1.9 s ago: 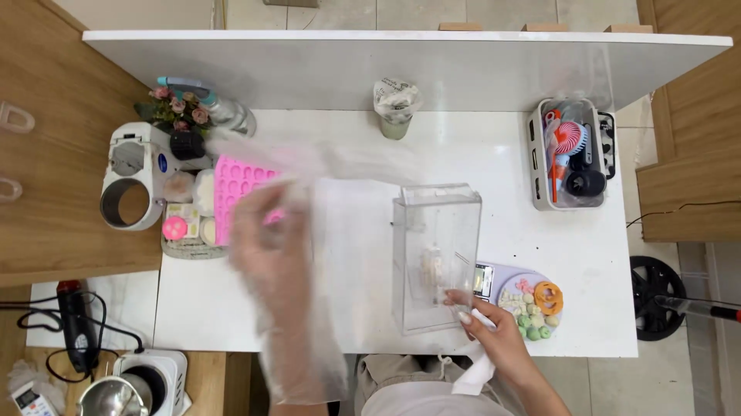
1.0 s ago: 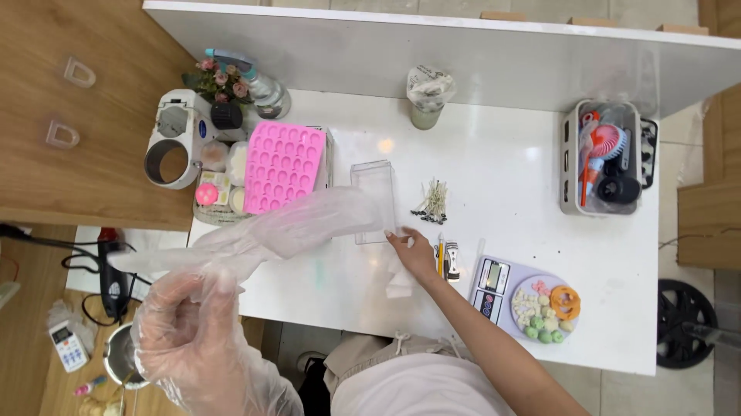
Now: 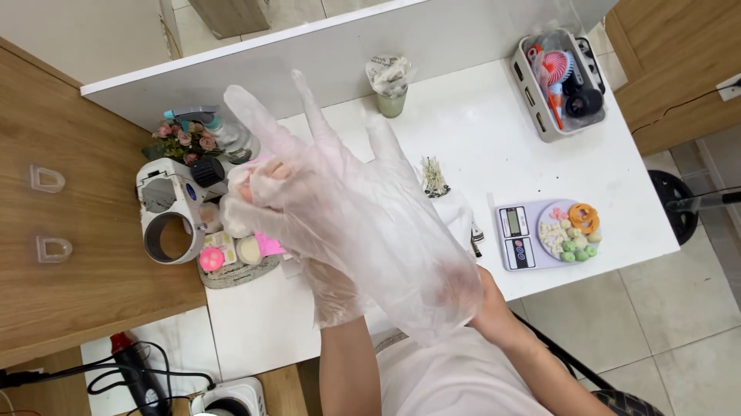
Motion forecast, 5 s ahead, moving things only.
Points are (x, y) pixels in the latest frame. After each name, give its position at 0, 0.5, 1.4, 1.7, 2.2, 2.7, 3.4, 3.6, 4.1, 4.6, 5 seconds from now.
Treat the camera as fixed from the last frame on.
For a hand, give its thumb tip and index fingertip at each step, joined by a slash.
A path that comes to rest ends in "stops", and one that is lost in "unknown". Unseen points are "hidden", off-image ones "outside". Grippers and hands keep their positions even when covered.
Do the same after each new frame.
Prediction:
white paper tissue: (455, 220) (455, 220) (455, 220) (455, 220) (455, 220) (455, 220) (456, 223) (454, 216) (441, 255) (368, 216) (384, 258)
left hand: (341, 212)/(320, 192) (325, 178)/(325, 163) (505, 259)/(500, 272) (520, 271)/(514, 283) (526, 301)/(510, 318) (504, 300)/(495, 311) (403, 253)/(402, 268) (405, 247)/(408, 262) (439, 255)/(434, 242) (394, 280)/(374, 277) (382, 306)/(369, 302)
right hand: (440, 295)/(431, 281) (487, 290)/(456, 253) (550, 179)/(508, 157) (575, 189)/(510, 170) (578, 181)/(520, 154) (514, 175)/(503, 165) (451, 218)/(479, 176) (459, 209)/(472, 193) (458, 250)/(450, 248) (379, 213)/(371, 213) (394, 271)/(382, 258)

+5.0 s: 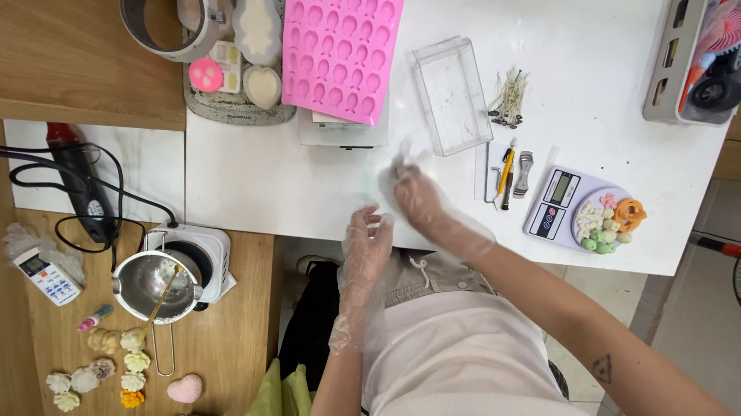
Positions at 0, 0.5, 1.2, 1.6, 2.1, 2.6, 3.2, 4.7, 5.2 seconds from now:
clear plastic box: (450, 96) (450, 96) (475, 101) (449, 88) (369, 124) (515, 168) (477, 170) (502, 129) (530, 107)
white paper tissue: (403, 162) (427, 180) (469, 213) (468, 208) (467, 200) (523, 140) (498, 91) (451, 133) (461, 124)
left hand: (391, 218)/(375, 206) (347, 187)/(346, 179) (443, 114)/(436, 120) (389, 145)/(368, 71) (261, 185)/(328, 73) (436, 203)/(461, 71) (398, 198)/(408, 180) (394, 97)/(473, 40) (415, 59)/(510, 2)
right hand: (407, 181)/(400, 162) (405, 214)/(394, 220) (475, 215)/(469, 209) (376, 214)/(368, 205) (469, 203)/(475, 180) (515, 158)/(541, 117) (481, 106)/(514, 73) (446, 159)/(453, 126) (450, 144)/(463, 112)

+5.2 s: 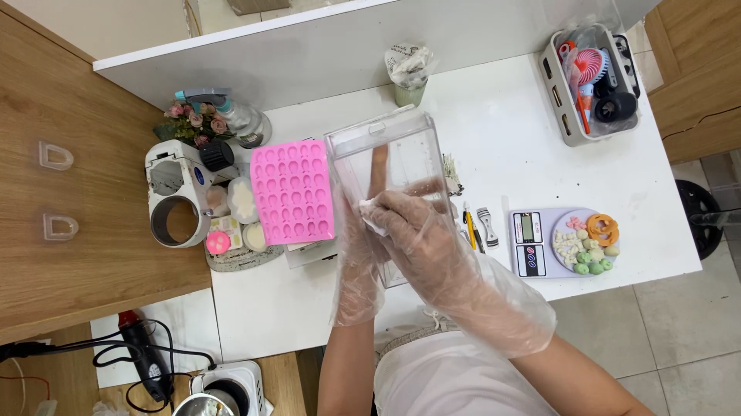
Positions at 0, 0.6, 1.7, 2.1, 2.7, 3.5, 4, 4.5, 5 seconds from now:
clear plastic box: (390, 194) (410, 190) (397, 185) (404, 186) (408, 198) (402, 194) (393, 188) stops
white paper tissue: (372, 214) (390, 202) (408, 171) (403, 143) (404, 157) (409, 162) (404, 191) (393, 176) (396, 166)
left hand: (335, 191)/(389, 143) (362, 183)/(403, 144) (369, 199)/(376, 152) (367, 198)/(375, 141) (355, 202)/(379, 139) (346, 196)/(376, 135) (346, 198)/(373, 135) (343, 198)/(369, 126) (344, 198)/(361, 131)
right hand: (379, 227)/(371, 207) (397, 215)/(390, 197) (414, 180)/(411, 167) (407, 148)/(405, 123) (406, 166)/(404, 152) (406, 193)/(399, 165) (415, 206)/(407, 185) (407, 191)/(398, 169) (404, 185)/(396, 162)

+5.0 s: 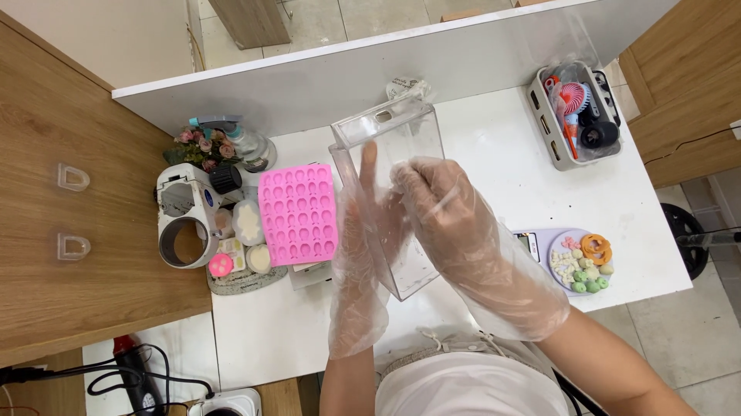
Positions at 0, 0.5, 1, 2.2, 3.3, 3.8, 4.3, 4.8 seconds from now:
clear plastic box: (391, 196) (391, 203) (401, 201) (412, 209) (409, 208) (405, 209) (396, 203) (384, 199)
white paper tissue: (399, 177) (392, 155) (398, 213) (383, 198) (396, 175) (400, 155) (395, 149) (361, 149)
left hand: (352, 206)/(364, 146) (346, 209)/(368, 146) (344, 195)/(377, 145) (359, 195)/(397, 156) (359, 208)/(389, 150) (373, 218)/(378, 157) (369, 215)/(369, 155) (355, 216)/(363, 158)
right hand: (407, 195)/(399, 172) (402, 172)/(395, 149) (409, 224)/(395, 203) (392, 230)/(379, 209) (397, 207)/(391, 189) (400, 174)/(406, 147) (397, 156)/(398, 140) (361, 165)/(360, 145)

